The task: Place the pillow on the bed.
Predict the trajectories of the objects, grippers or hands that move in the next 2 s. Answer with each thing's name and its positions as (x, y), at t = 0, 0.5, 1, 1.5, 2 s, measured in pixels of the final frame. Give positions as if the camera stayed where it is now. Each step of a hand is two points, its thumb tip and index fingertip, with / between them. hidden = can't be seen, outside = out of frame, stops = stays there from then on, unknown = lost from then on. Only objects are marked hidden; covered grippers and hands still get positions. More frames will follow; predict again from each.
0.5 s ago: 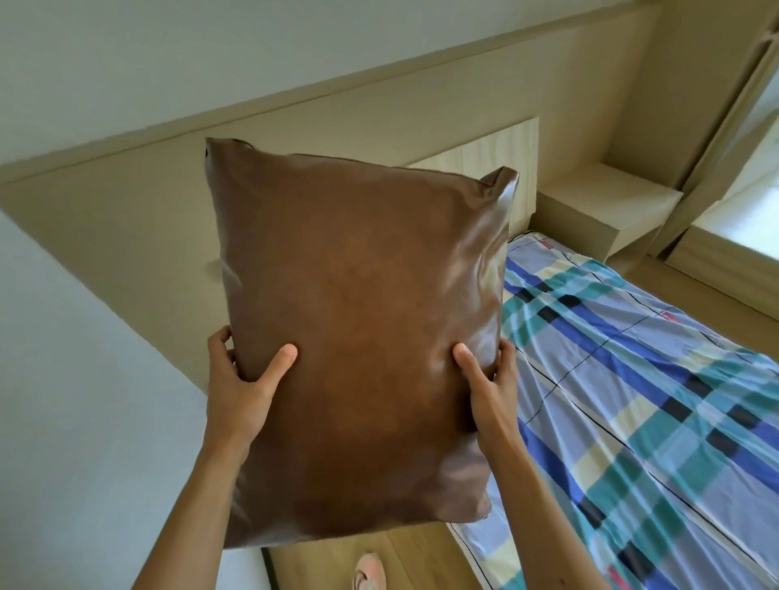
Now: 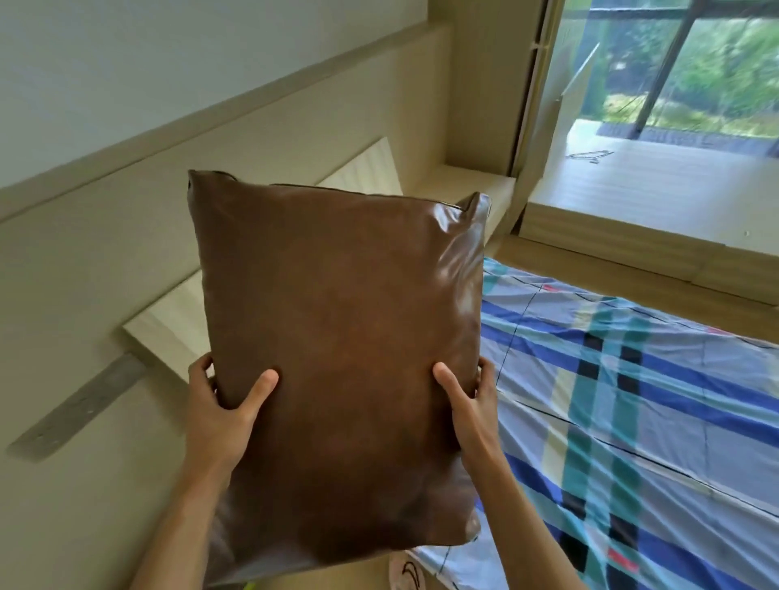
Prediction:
brown leather pillow: (344, 375) (346, 310) (374, 318) (372, 327) (377, 322)
left hand: (275, 371)/(223, 350) (296, 291)/(267, 281) (341, 301)/(328, 290) (361, 301)/(356, 300) (371, 319)/(364, 296)
right hand: (435, 364)/(459, 350) (413, 308)/(435, 308) (407, 326)/(437, 334) (403, 332)/(419, 337) (395, 327)/(425, 324)

